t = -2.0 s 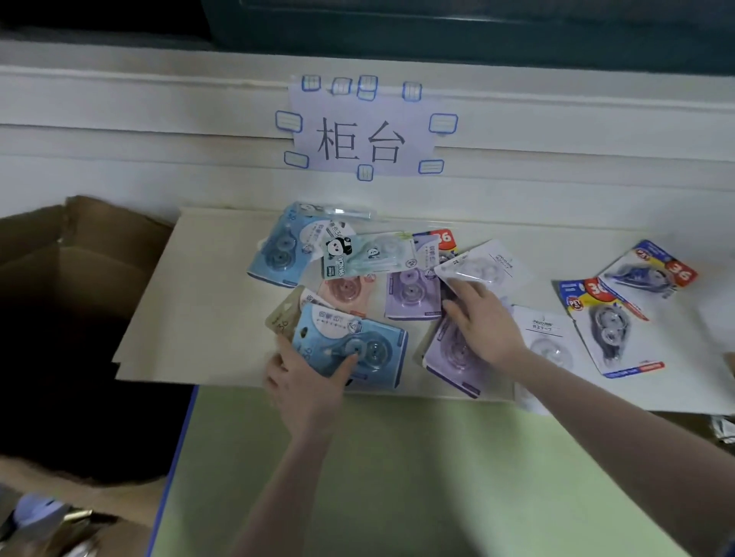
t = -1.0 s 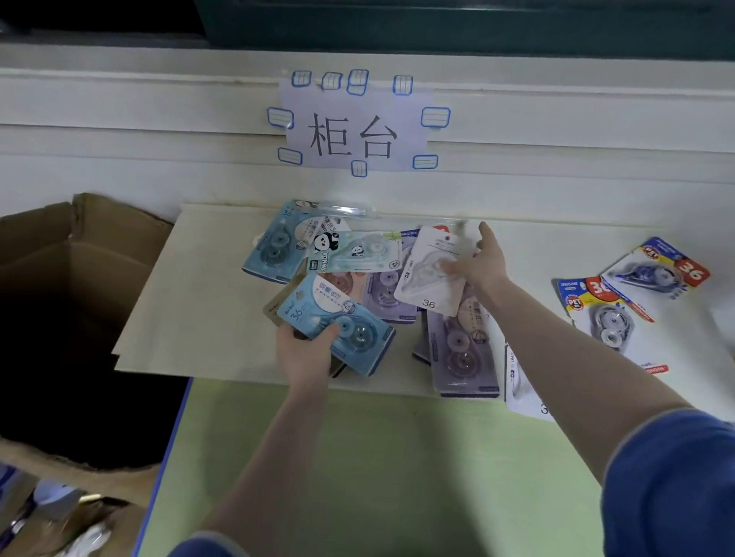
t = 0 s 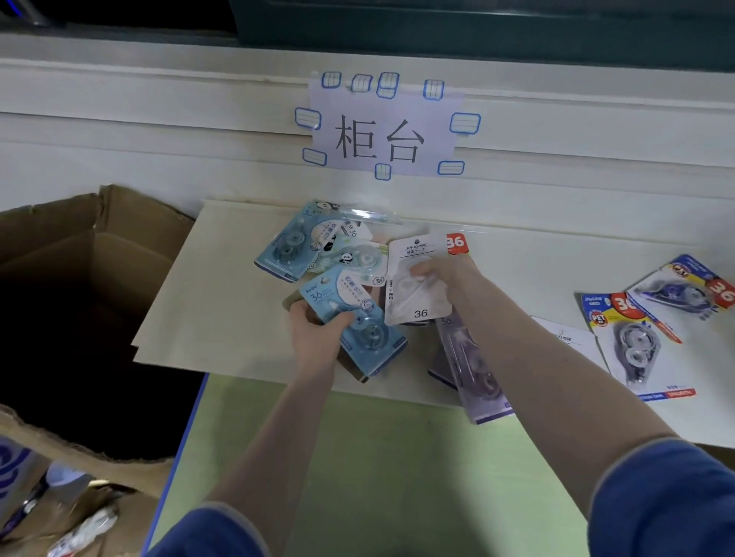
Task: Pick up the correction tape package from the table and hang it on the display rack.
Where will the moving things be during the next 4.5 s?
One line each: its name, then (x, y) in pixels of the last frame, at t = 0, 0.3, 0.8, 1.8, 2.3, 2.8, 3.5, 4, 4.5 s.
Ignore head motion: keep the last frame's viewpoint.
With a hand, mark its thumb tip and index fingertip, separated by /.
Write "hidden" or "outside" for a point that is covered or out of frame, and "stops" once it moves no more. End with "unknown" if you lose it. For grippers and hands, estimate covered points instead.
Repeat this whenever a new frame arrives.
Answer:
blue correction tape package: (353, 320) (333, 331) (379, 393) hidden hidden hidden hidden hidden hidden
olive correction tape package: (295, 301) (283, 321) (309, 361) hidden hidden hidden hidden hidden hidden
white correction tape package: (418, 279) (436, 269) (549, 414) hidden hidden hidden hidden hidden hidden
left hand: (351, 315)/(321, 303) (334, 327)/(285, 295) (382, 397)/(339, 338) unknown
right hand: (411, 272)/(430, 268) (436, 260)/(449, 253) (547, 404)/(571, 387) unknown

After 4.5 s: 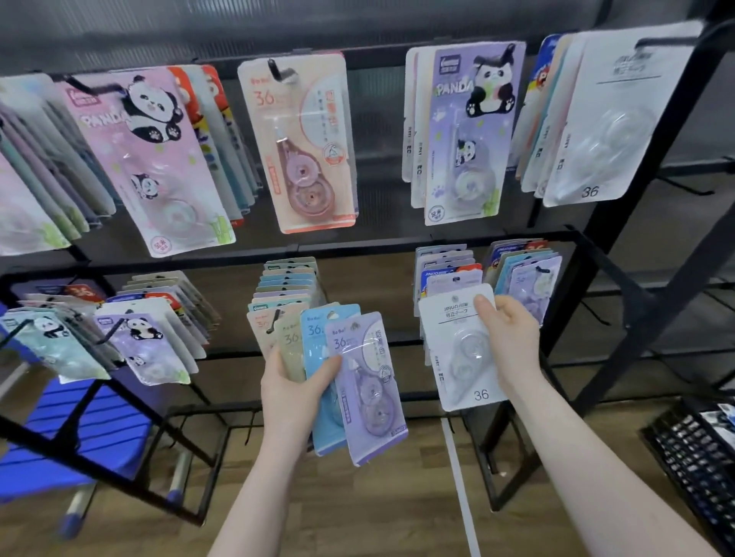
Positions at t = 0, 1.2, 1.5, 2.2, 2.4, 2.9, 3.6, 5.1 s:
blue correction tape package: (325, 379) (371, 356) (409, 354) (466, 339) (462, 330) (466, 316) (438, 306) (477, 278)
olive correction tape package: (292, 347) (339, 328) (378, 321) (431, 315) (428, 303) (432, 283) (377, 267) (410, 234)
white correction tape package: (464, 348) (483, 326) (538, 333) (530, 304) (539, 300) (539, 306) stops
purple correction tape package: (366, 388) (413, 370) (451, 367) (507, 347) (504, 337) (508, 331) (539, 220) (485, 131)
left hand: (337, 355)/(311, 336) (389, 338)/(367, 320) (432, 333)/(405, 315) (487, 318)/(463, 305) (485, 308)/(459, 294) (493, 295)/(463, 275) (441, 283)/(410, 258) (490, 257)/(449, 217)
right hand: (479, 298)/(478, 312) (494, 281)/(494, 274) (557, 283)/(557, 288) (552, 263)/(552, 267) (556, 253)/(556, 248) (519, 272)/(517, 254) (563, 144)/(578, 131) (516, 200)/(531, 186)

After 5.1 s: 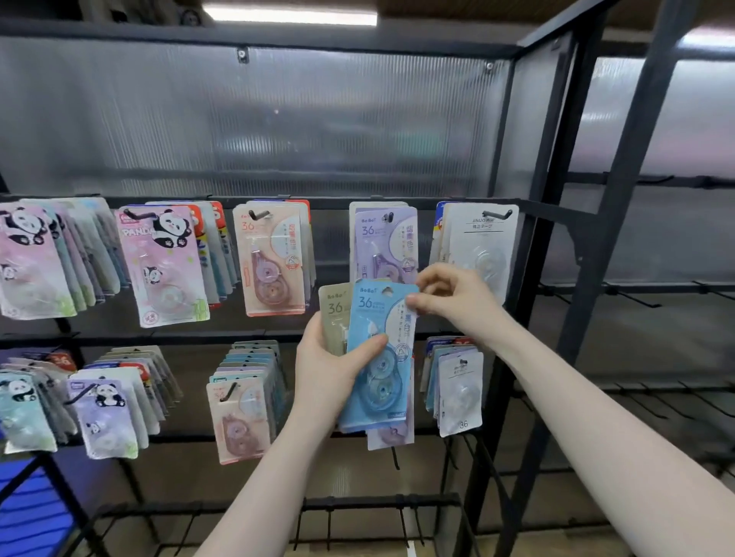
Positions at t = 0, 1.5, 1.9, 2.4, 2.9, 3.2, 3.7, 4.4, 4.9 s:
blue correction tape package: (381, 354) (492, 259) (518, 260) hidden hidden hidden hidden hidden hidden
olive correction tape package: (335, 319) (447, 314) (481, 264) (491, 271) (486, 257) (486, 257) hidden hidden hidden
left hand: (383, 337)/(355, 308) (431, 266)/(444, 264) (470, 220)/(475, 220) (482, 227)/(482, 235) (474, 237)/(437, 231) (448, 367)/(411, 329) outside unknown
right hand: (405, 300)/(413, 292) (520, 216)/(524, 204) (564, 284)/(567, 264) (579, 337)/(582, 314) (568, 368)/(578, 329) (530, 401)/(532, 366) outside unknown

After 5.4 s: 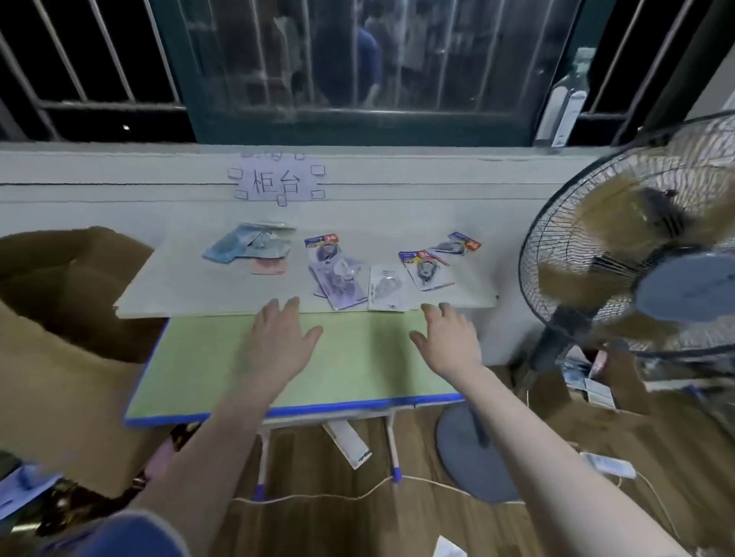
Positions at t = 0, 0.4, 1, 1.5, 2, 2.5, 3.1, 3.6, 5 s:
purple correction tape package: (341, 283) (341, 283) (346, 293) (341, 281) (324, 267) (340, 291) outside hidden hidden
red and blue package with black correction tape: (426, 270) (426, 270) (420, 270) (416, 273) (409, 257) (423, 326) hidden hidden hidden
left hand: (317, 323)/(290, 295) (353, 280)/(323, 274) (360, 281)/(325, 265) (355, 266)/(336, 265) (329, 253)/(319, 246) (348, 275)/(332, 275) outside unknown
right hand: (412, 327)/(427, 305) (426, 283)/(433, 276) (424, 268)/(428, 268) (415, 265)/(431, 258) (424, 244)/(421, 250) (451, 321)/(448, 323) unknown

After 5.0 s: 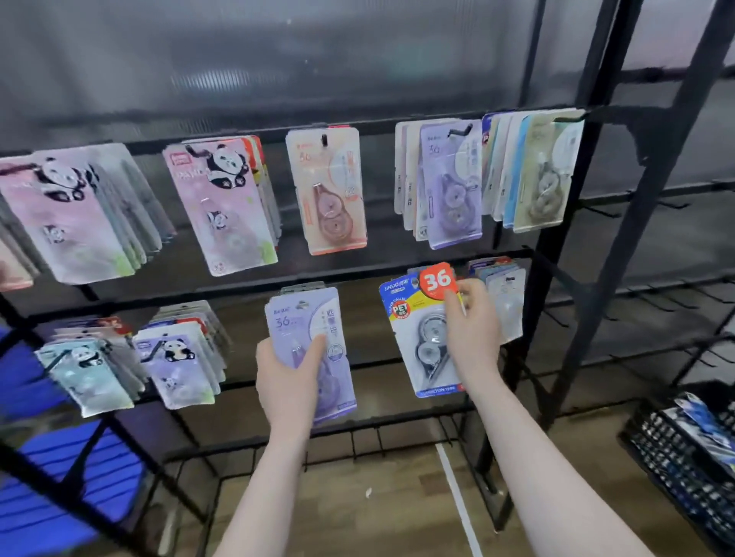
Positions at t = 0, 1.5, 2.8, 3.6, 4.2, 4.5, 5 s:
purple correction tape package: (311, 355) (222, 375) (222, 344) (289, 221) (318, 196) (319, 196) (336, 188)
purple correction tape package: hidden hidden hidden (204, 332) (218, 311) (213, 302) (265, 238)
red and blue package with black correction tape: (425, 332) (307, 381) (308, 362) stops
left hand: (318, 334)/(294, 342) (240, 357)/(218, 359) (253, 325)/(230, 318) (213, 307)/(191, 307) (212, 275)/(207, 287) (206, 274)/(200, 277) (252, 189)/(246, 190)
right hand: (451, 286)/(448, 292) (328, 353)/(332, 359) (294, 274)/(277, 283) (337, 158)/(330, 164) (361, 135)/(354, 144) (364, 140)/(360, 147) (373, 156)/(386, 135)

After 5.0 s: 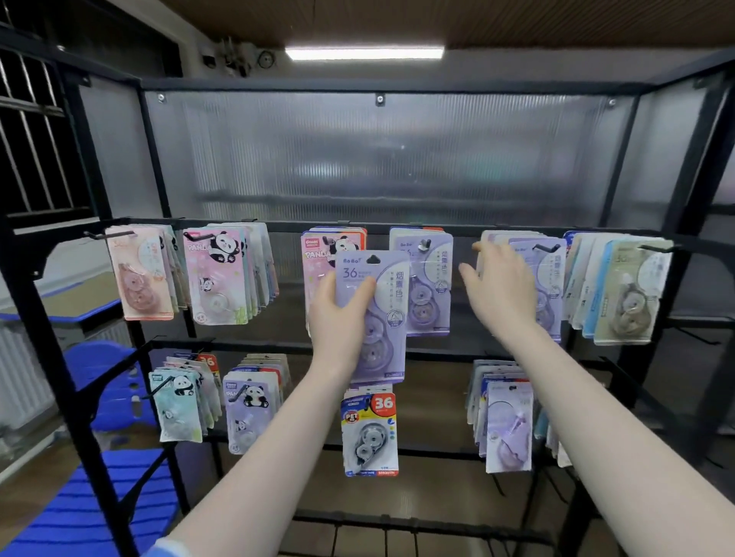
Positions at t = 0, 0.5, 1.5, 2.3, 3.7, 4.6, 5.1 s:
purple correction tape package: (372, 317) (418, 290) (426, 285) hidden hidden hidden hidden
left hand: (369, 277)/(366, 278) (414, 253)/(414, 258) (372, 409)/(340, 356) unknown
right hand: (465, 260)/(477, 244) (512, 327)/(525, 310) (435, 415)/(446, 378) unknown

